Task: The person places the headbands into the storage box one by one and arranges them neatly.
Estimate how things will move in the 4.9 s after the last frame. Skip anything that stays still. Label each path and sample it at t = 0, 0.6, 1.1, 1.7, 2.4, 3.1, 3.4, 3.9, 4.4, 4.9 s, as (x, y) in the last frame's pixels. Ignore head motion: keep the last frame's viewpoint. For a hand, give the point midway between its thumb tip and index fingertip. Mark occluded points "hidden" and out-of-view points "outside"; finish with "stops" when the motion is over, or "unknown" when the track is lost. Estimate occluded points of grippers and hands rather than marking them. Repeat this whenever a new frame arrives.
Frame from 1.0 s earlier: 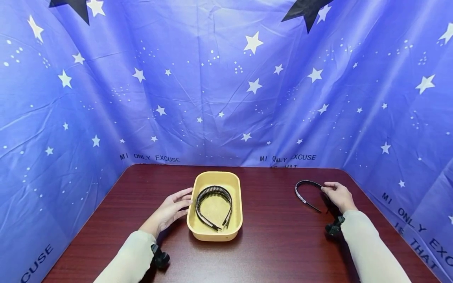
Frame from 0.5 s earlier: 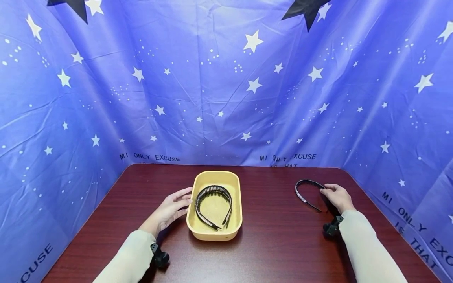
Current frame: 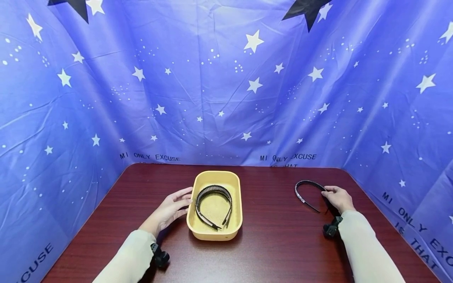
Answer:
thin black toothed headband: (311, 194) (311, 195) (309, 196) (303, 194) (294, 191) (278, 189) (272, 187) (263, 188) (252, 189) (239, 191)
right hand: (329, 191) (329, 192) (328, 194) (322, 192) (310, 186) (296, 184) (289, 183) (279, 183) (268, 183) (256, 184)

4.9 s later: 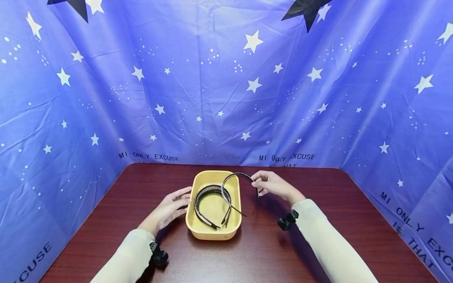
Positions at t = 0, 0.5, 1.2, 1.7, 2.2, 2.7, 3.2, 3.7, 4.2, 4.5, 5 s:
thin black toothed headband: (239, 190) (226, 193) (218, 196) (216, 198) (215, 199) (215, 201) (214, 202) (213, 203) stops
right hand: (255, 184) (243, 186) (235, 188) stops

